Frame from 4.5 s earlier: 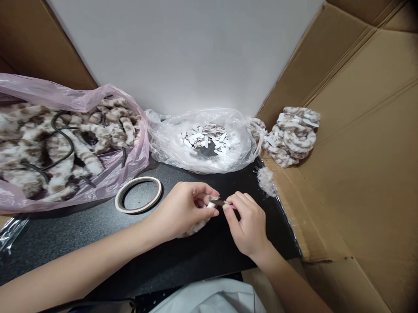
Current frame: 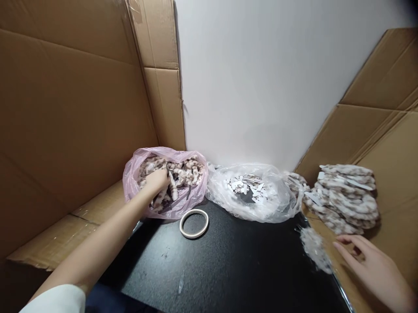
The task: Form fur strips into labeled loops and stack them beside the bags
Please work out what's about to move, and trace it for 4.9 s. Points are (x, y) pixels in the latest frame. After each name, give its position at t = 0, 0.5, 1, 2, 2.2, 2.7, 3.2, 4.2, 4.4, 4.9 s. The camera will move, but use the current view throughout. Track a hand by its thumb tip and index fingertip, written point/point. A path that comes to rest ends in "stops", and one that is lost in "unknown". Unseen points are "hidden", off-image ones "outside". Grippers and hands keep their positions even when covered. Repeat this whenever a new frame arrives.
long spotted fur strip: (171, 183) (191, 171) (203, 135) (244, 180) (244, 178) (249, 175) (243, 187) (208, 163) (214, 168) (229, 206)
left hand: (169, 177)/(165, 177) (195, 173)/(191, 173) (203, 136)/(200, 135) (236, 180)/(230, 184) (231, 179)/(224, 187) (234, 178)/(231, 185) (237, 176)/(234, 180) (177, 144)/(173, 142) (195, 154)/(197, 151) (227, 175)/(231, 171)
right hand: (336, 245)/(339, 243) (290, 229)/(289, 233) (253, 204)/(255, 189) (260, 177)/(271, 190) (272, 172)/(281, 185) (276, 171)/(284, 185) (261, 195)/(261, 201) (249, 194)/(253, 206) (260, 187)/(259, 193) (234, 200)/(230, 192)

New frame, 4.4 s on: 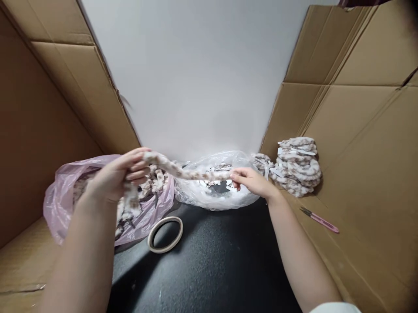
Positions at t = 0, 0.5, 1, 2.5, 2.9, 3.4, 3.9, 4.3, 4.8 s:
long spotted fur strip: (173, 170) (194, 209) (195, 211) (189, 229) (189, 229) (188, 231) stops
left hand: (146, 158)/(144, 154) (188, 175)/(192, 169) (195, 176)/(195, 174) (214, 178)/(207, 189) (211, 177)/(205, 190) (216, 185)/(218, 193) (215, 181)/(207, 195) (212, 179)/(205, 192) (213, 179)/(207, 192)
right hand: (227, 178)/(228, 184) (197, 202)/(189, 194) (205, 196)/(193, 190) (209, 179)/(206, 183) (216, 177)/(216, 168) (214, 189)/(216, 183) (209, 192)/(210, 184) (218, 183)/(220, 179) (214, 185)/(213, 181)

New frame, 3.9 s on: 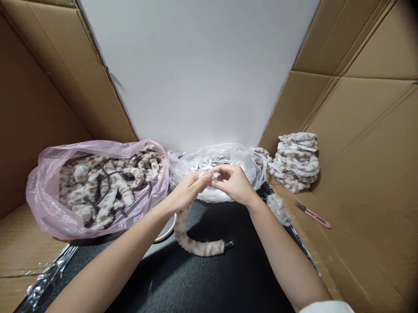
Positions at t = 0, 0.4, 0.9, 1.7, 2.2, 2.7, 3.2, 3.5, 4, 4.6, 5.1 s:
long spotted fur strip: (180, 224) (182, 225) (183, 226) (189, 219) (176, 224) (184, 216) (194, 206) (178, 192) (160, 183) (142, 179) (144, 176)
left hand: (212, 174)/(203, 187) (208, 171)/(200, 184) (210, 171)/(203, 184) (215, 180)/(200, 194) (212, 175)/(208, 185) (165, 142)/(160, 157) (162, 145)/(158, 154) (134, 139)/(125, 148) (106, 139)/(89, 150) (65, 145)/(52, 149) (58, 147)/(46, 150)
right hand: (205, 184)/(206, 176) (215, 175)/(217, 171) (210, 177)/(210, 173) (229, 160)/(226, 159) (209, 172)/(207, 176) (172, 202)/(172, 205) (176, 188)/(187, 204) (179, 200)/(192, 210) (188, 205)/(197, 213) (198, 206)/(210, 212) (217, 198)/(229, 206)

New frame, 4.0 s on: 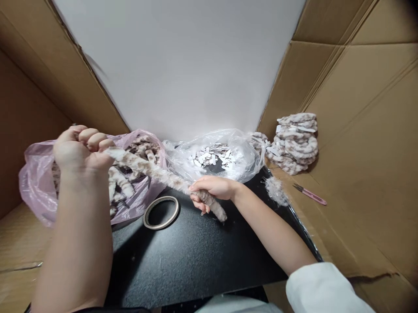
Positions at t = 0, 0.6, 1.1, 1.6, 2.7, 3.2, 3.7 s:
long spotted fur strip: (157, 173) (137, 170) (139, 166) (141, 166) (175, 213) (171, 238) (175, 214)
left hand: (91, 130)/(74, 143) (46, 139)/(32, 144) (40, 142)/(26, 145) unknown
right hand: (187, 192)/(197, 200) (198, 193)/(210, 197) (216, 184)/(228, 191) (216, 180)/(235, 187) (203, 174)/(200, 178) (207, 174)/(199, 175) (220, 171)/(219, 167)

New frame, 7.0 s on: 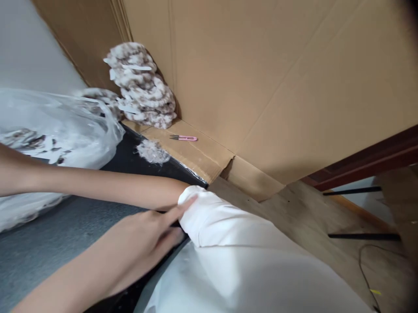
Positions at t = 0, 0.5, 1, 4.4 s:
long spotted fur strip: hidden (179, 237) outside hidden
left hand: (175, 236)/(190, 206) (179, 217)/(190, 198) outside outside

